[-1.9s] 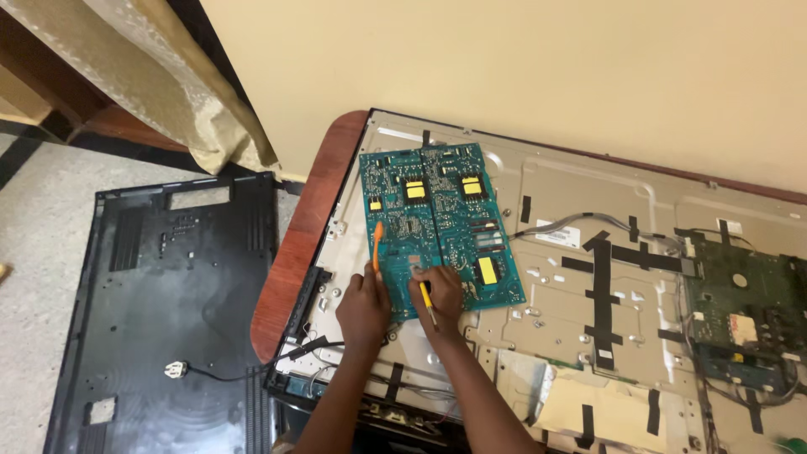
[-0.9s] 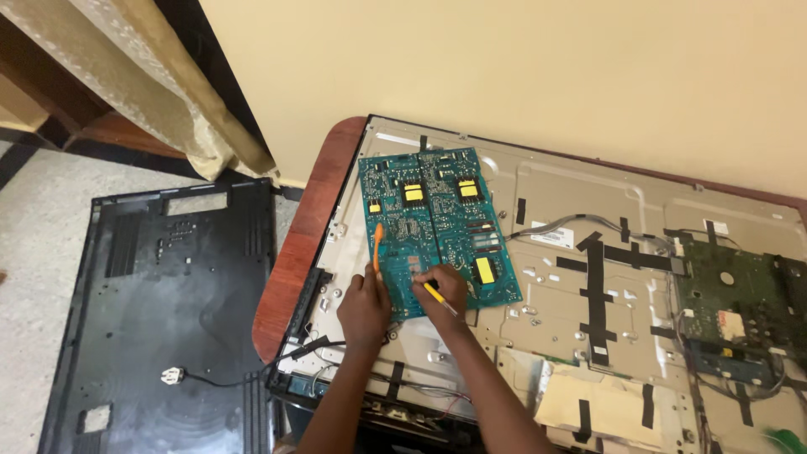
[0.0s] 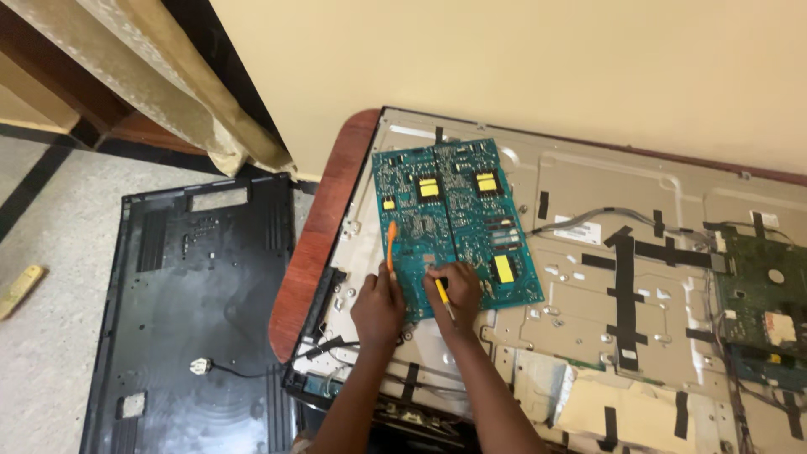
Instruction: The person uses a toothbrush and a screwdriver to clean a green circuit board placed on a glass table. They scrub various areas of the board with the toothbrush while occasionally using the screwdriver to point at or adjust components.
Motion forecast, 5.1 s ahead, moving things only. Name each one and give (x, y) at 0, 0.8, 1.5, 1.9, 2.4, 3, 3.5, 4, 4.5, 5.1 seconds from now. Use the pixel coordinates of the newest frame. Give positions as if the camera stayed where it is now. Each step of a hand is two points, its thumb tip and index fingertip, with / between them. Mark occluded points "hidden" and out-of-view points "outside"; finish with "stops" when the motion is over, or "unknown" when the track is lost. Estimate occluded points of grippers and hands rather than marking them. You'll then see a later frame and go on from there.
orange toothbrush: (390, 250) (426, 287) (408, 295) (401, 280) (399, 266) (406, 263) (408, 265) (403, 273) (396, 277) (379, 245)
yellow screwdriver: (443, 293) (467, 300) (463, 299) (465, 299) (466, 295) stops
left hand: (391, 280)/(383, 263) (414, 307)/(415, 282) (391, 311)/(395, 287) (369, 297)/(387, 277) (365, 280)/(388, 264) (379, 279)/(394, 263) (381, 282)/(391, 266) (365, 282)/(390, 267) (362, 291)/(382, 272) (385, 270)/(359, 249)
right hand: (429, 276)/(435, 275) (446, 275)/(454, 276) (444, 274)/(453, 275) (445, 274)/(453, 276) (448, 272)/(456, 273) (443, 275)/(451, 277) (447, 270)/(454, 270) (447, 268)/(455, 267) (447, 272)/(454, 268) (448, 277)/(451, 269)

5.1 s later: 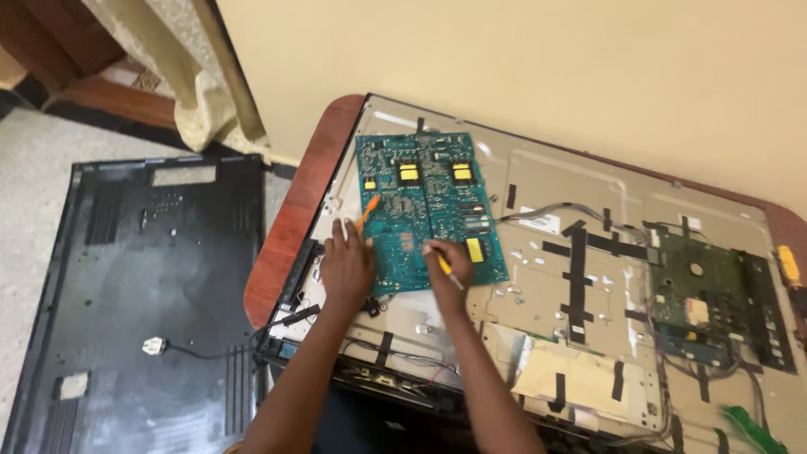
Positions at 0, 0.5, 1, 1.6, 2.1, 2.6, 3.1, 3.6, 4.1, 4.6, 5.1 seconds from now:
orange toothbrush: (364, 217) (372, 211) (375, 215) stops
yellow screwdriver: (445, 266) (460, 248) (456, 248) (452, 251) (451, 247) (452, 248) (447, 248) stops
left hand: (369, 241)/(345, 220) (366, 231)/(354, 207) (367, 232)/(359, 212) stops

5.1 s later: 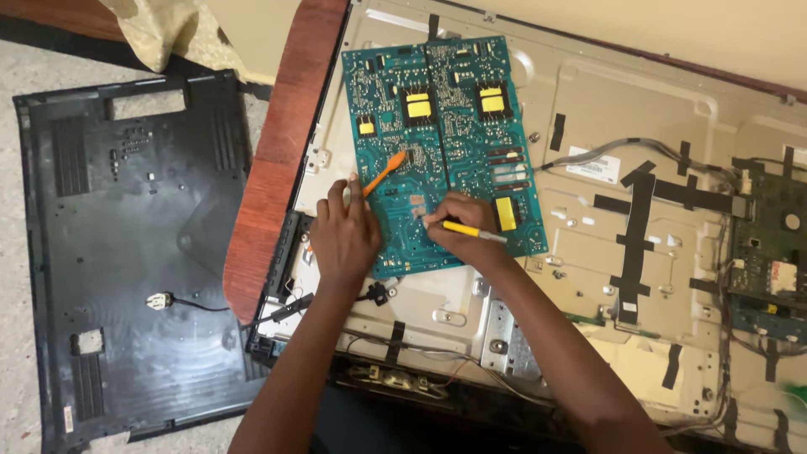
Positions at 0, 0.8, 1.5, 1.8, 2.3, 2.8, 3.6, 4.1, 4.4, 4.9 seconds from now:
orange toothbrush: (376, 182) (377, 184) (378, 181) (378, 185) (378, 182) (374, 184) (369, 229) (398, 228) (391, 234) (398, 235)
yellow screwdriver: (463, 228) (463, 229) (465, 230) (466, 229) (466, 232) (474, 213) (480, 209) (474, 207) (472, 205) (469, 202)
left hand: (364, 208)/(353, 179) (363, 209)/(352, 179) (365, 208)/(354, 178) (365, 208)/(353, 178) (364, 207)/(354, 176) (359, 211)/(353, 180) (340, 254)/(356, 230) (367, 251)/(378, 235) (373, 283)/(377, 242) (381, 270)/(382, 255)
right hand: (430, 225)/(437, 224) (430, 227)/(435, 223) (431, 227)/(438, 224) (430, 224)/(440, 222) (432, 227)/(441, 223) (437, 207)/(442, 206) (442, 203)/(447, 201) stops

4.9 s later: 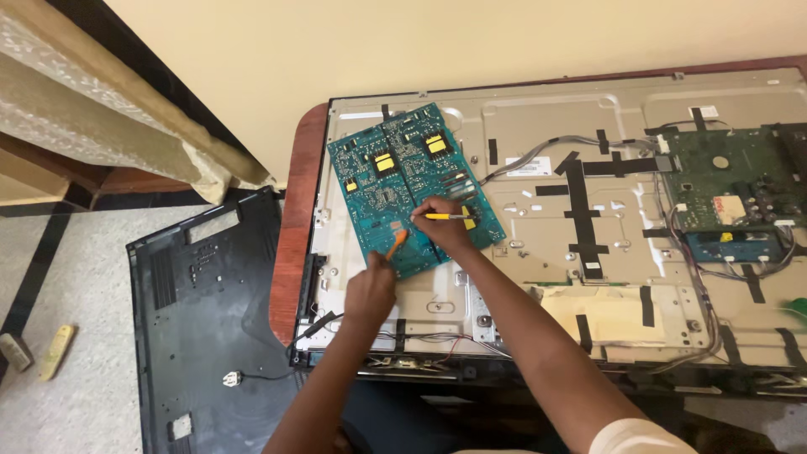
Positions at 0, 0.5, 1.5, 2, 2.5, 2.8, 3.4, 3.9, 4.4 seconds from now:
orange toothbrush: (391, 252) (380, 246) (364, 249) (353, 253) (354, 253) (353, 252) (354, 255) (354, 245) (352, 238)
yellow screwdriver: (439, 216) (439, 217) (432, 239) (426, 247) (427, 251) stops
left hand: (383, 282)/(382, 271) (373, 276)/(371, 262) (358, 278)/(348, 253) (349, 281)/(339, 261) (351, 278)/(340, 260) (350, 278)/(339, 260) (351, 278)/(340, 259) (354, 264)/(348, 261) (355, 256)/(348, 254)
right hand: (415, 218)/(419, 215) (413, 220)/(417, 217) (414, 236)/(414, 230) (413, 242)/(413, 238) stops

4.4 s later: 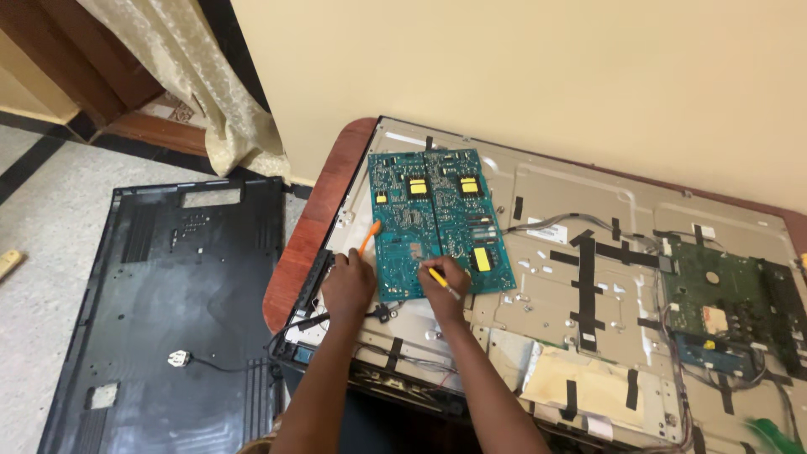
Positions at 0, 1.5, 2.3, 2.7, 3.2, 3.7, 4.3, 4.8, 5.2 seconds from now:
orange toothbrush: (364, 243) (399, 259) (397, 259) (395, 259) (394, 259) (398, 257) (388, 243) stops
yellow screwdriver: (439, 279) (440, 272) (442, 271) (437, 275) (452, 268) (452, 270) (438, 273) stops
left hand: (362, 262)/(355, 258) (381, 271)/(391, 253) (382, 278)/(392, 265) (385, 280)/(389, 265) (378, 276)/(387, 261) (384, 271)/(390, 257) (378, 268)/(375, 245) stops
right hand: (422, 265)/(427, 261) (423, 261)/(429, 260) (423, 258)/(429, 255) (420, 262)/(426, 260) (438, 251)/(444, 251) (440, 255)/(444, 253) (422, 265)/(426, 261) stops

